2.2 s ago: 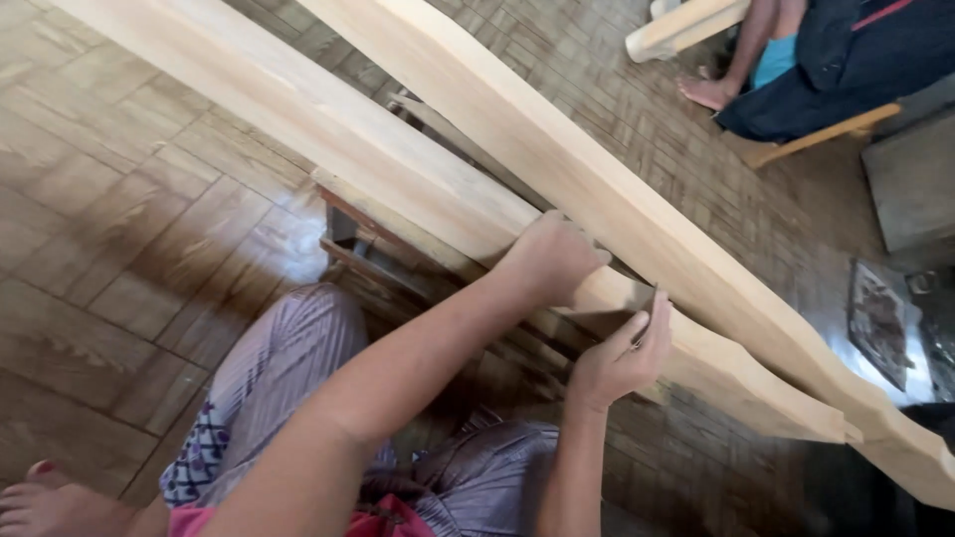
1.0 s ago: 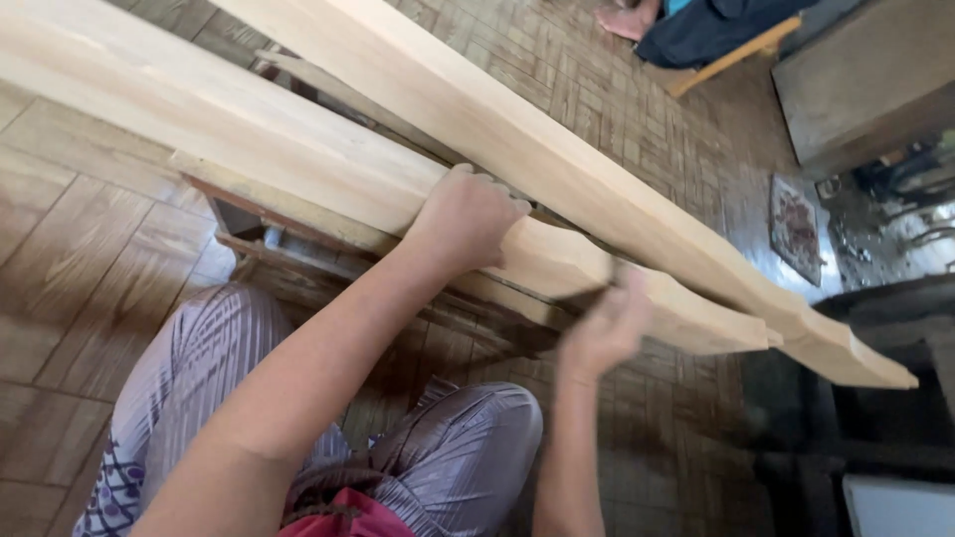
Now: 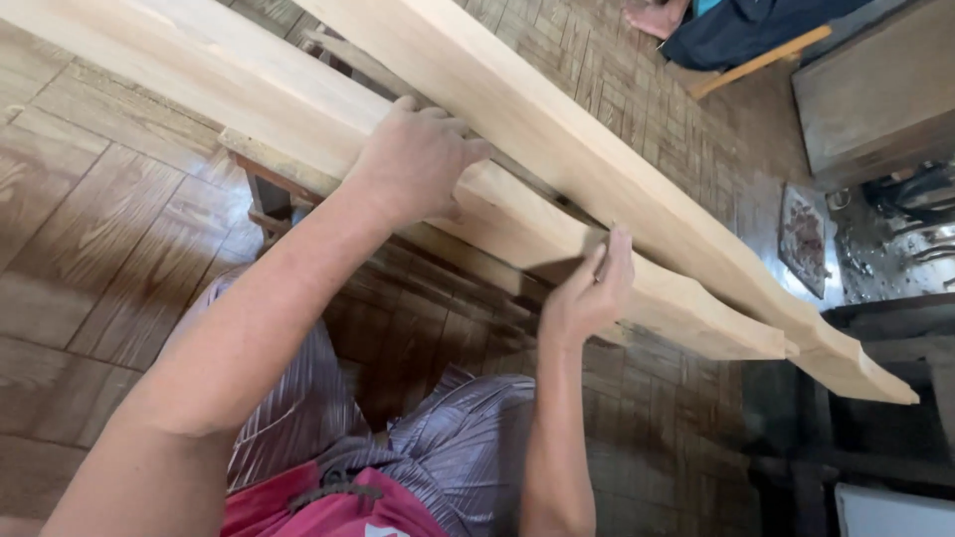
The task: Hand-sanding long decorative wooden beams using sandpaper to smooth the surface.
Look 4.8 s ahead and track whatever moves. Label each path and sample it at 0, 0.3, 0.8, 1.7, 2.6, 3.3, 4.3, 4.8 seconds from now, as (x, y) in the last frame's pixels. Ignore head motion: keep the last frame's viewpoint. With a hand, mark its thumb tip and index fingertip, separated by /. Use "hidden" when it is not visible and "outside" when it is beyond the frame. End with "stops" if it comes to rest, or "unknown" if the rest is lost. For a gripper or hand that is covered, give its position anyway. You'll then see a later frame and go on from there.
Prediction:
folded reddish-brown sandpaper: (607, 254) (508, 218) (555, 223) (646, 277) (691, 302) (498, 203) (637, 250) (627, 251)
left hand: (459, 226)/(480, 163) (457, 228)/(476, 168) (457, 224)/(474, 164) (451, 225)/(468, 165) (464, 229)/(483, 154) (454, 226)/(478, 163) (609, 262)/(630, 183) (609, 263)/(623, 232)
right hand: (597, 253)/(602, 230) (516, 235)/(516, 204) (562, 233)/(566, 209) (645, 287)/(656, 266) (690, 308)/(703, 290) (507, 231)/(503, 197) (644, 252)/(638, 240) (634, 257)/(627, 259)

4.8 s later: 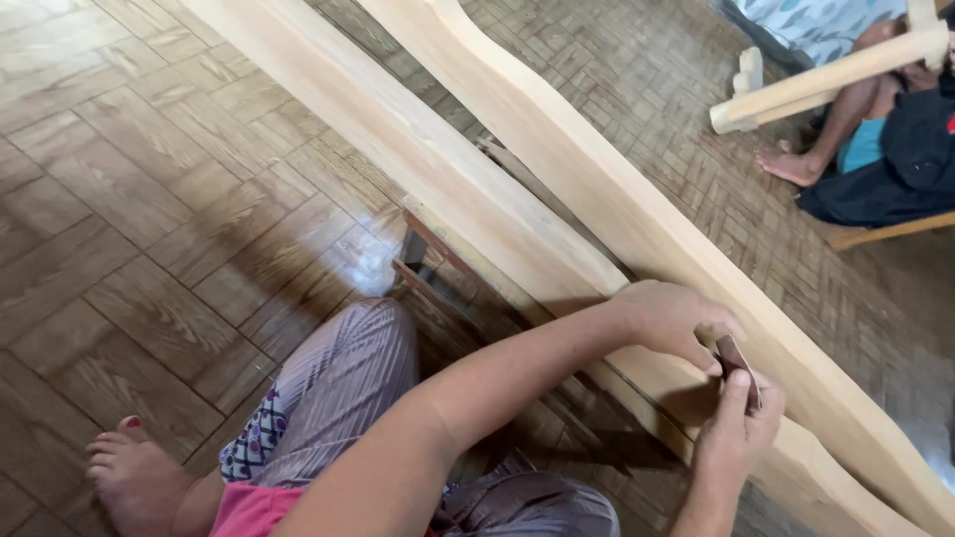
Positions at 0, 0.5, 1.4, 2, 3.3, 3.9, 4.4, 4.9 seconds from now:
folded reddish-brown sandpaper: (737, 368) (749, 359) (726, 312) (723, 314) (730, 316) (721, 314) (721, 282) (724, 351)
left hand: (716, 374)/(735, 349) (734, 348)/(719, 343) (722, 297)/(693, 303) (730, 305)/(715, 306) (726, 299)/(707, 307) (712, 297)/(684, 305) (705, 279)/(686, 284) (715, 384)/(729, 373)
right hand: (744, 376)/(736, 377) (732, 386)/(751, 366) (717, 391)/(738, 374) (767, 422)/(776, 410) (725, 398)/(752, 376) (746, 385)/(732, 391) (823, 426)/(797, 422) (836, 453)/(818, 471)

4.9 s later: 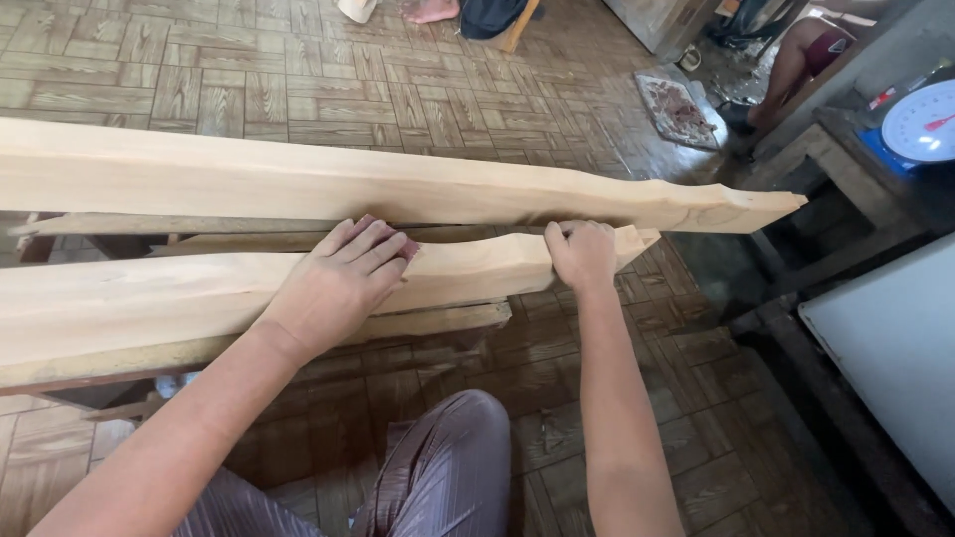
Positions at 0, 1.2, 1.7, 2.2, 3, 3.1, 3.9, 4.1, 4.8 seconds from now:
folded reddish-brown sandpaper: (388, 243) (422, 247) (473, 242) (489, 238) (281, 281) (311, 273) outside (215, 255) outside
left hand: (405, 275)/(409, 256) (453, 281)/(473, 258) (494, 285)/(516, 252) (513, 277)/(528, 251) (329, 323)/(339, 301) (359, 309)/(369, 290) (58, 303)/(56, 268) (263, 290)/(275, 253) outside
right hand: (551, 227)/(556, 247) (555, 224)/(559, 250) (555, 222)/(559, 246) (555, 221)/(558, 246) (560, 226)/(566, 249) (561, 225)/(567, 248) (569, 229)/(571, 256) stops

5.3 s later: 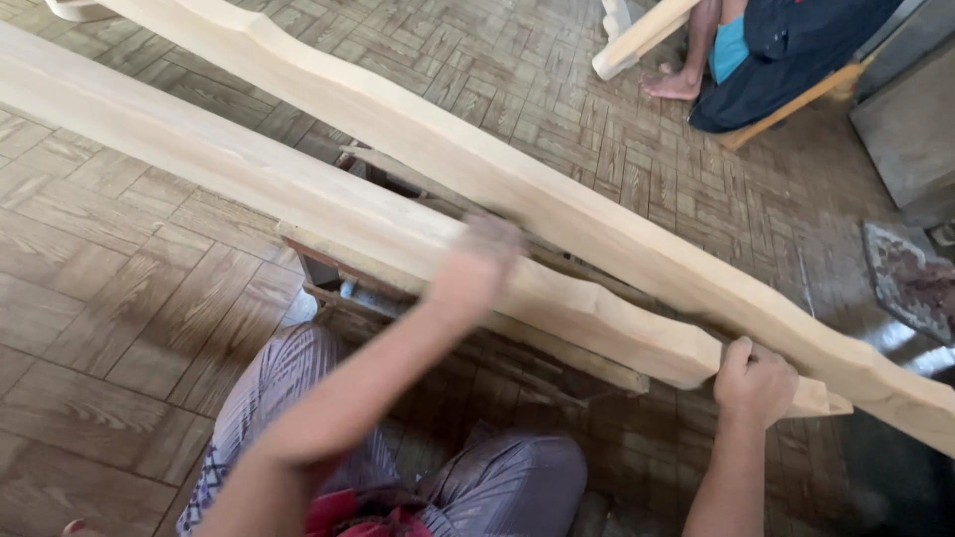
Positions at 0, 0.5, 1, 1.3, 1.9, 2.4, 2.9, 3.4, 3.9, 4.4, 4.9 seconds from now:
folded reddish-brown sandpaper: (489, 230) (441, 217) (408, 196) (592, 286) (355, 175) (365, 181) (251, 154) (512, 285) (591, 285) (629, 284) (667, 296)
left hand: (505, 251)/(515, 234) (466, 235)/(481, 229) (451, 200)/(442, 206) (606, 294)/(592, 295) (397, 187)/(402, 204) (392, 201)/(410, 198) (287, 176)/(311, 150) (505, 290)/(512, 299) (598, 306)/(608, 299) (643, 298)/(641, 242) (643, 260)/(627, 212)
right hand: (751, 348)/(737, 371) (750, 356)/(735, 379) (749, 355)/(735, 372) (751, 354)/(741, 371) (757, 360)/(746, 371) (760, 358)/(745, 381) (762, 357)/(751, 377) (759, 355)/(746, 382) (720, 339)/(712, 351) (609, 302)/(607, 287) (663, 312)/(664, 310)

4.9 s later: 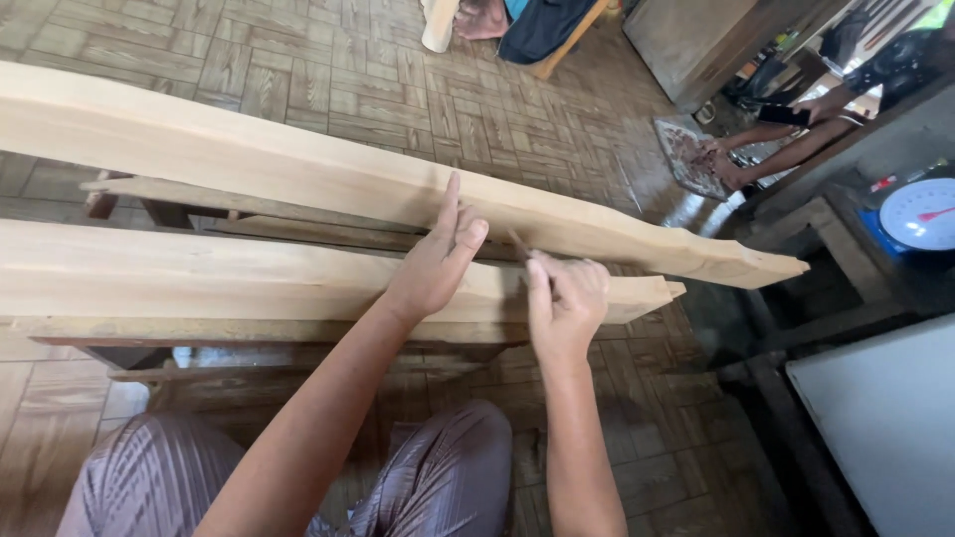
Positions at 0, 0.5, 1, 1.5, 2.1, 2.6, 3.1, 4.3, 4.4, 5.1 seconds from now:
folded reddish-brown sandpaper: (521, 248) (476, 281) (569, 262) (528, 271) (482, 281) (543, 261) (513, 274) (566, 280) (603, 275) (611, 278)
left hand: (486, 224)/(458, 175) (489, 230)/(470, 187) (485, 233)/(469, 192) (482, 235)/(468, 198) (474, 232)/(457, 190) (322, 238)/(303, 252) (327, 245)/(308, 255) (326, 247)/(303, 254) (325, 248)/(301, 256) (319, 241)/(289, 261)
right hand: (521, 264)/(522, 261) (454, 285)/(456, 272) (560, 270)/(560, 255) (522, 284)/(520, 265) (485, 299)/(483, 278) (529, 266)/(529, 249) (507, 296)/(500, 268) (577, 289)/(571, 270) (605, 285)/(602, 270) (607, 292)/(612, 273)

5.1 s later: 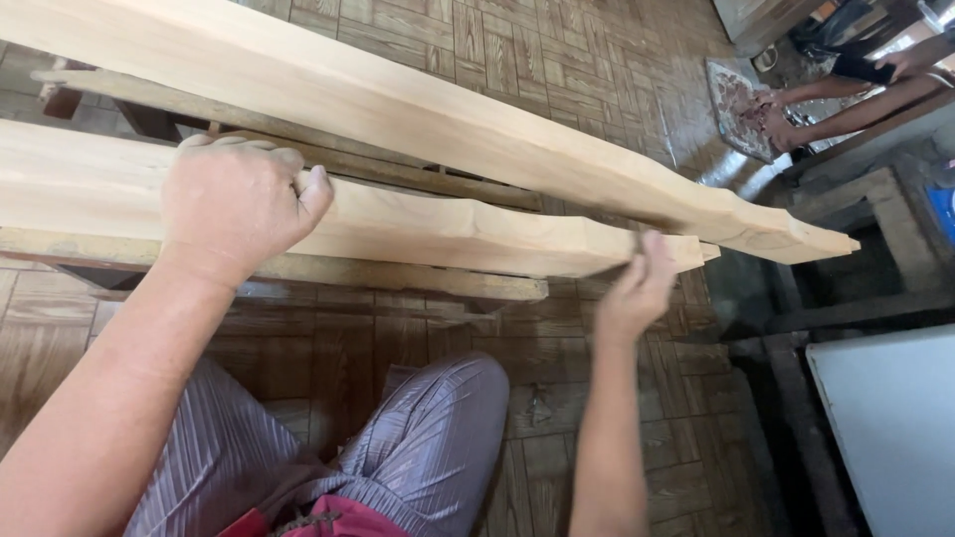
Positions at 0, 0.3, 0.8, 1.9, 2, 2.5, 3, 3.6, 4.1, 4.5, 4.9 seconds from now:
folded reddish-brown sandpaper: (646, 245) (666, 245) (661, 231) (569, 220) (574, 224) (652, 241) (686, 246) (656, 239) (500, 215) (606, 227) (487, 224)
right hand: (640, 259)/(648, 239) (659, 256)/(677, 239) (661, 232)/(656, 217) (574, 236)/(564, 212) (585, 239)/(574, 215) (654, 246)/(661, 230) (680, 266)/(692, 246) (652, 249)/(655, 230) (503, 232)/(497, 206) (600, 227)/(597, 211) (484, 239)/(482, 212)

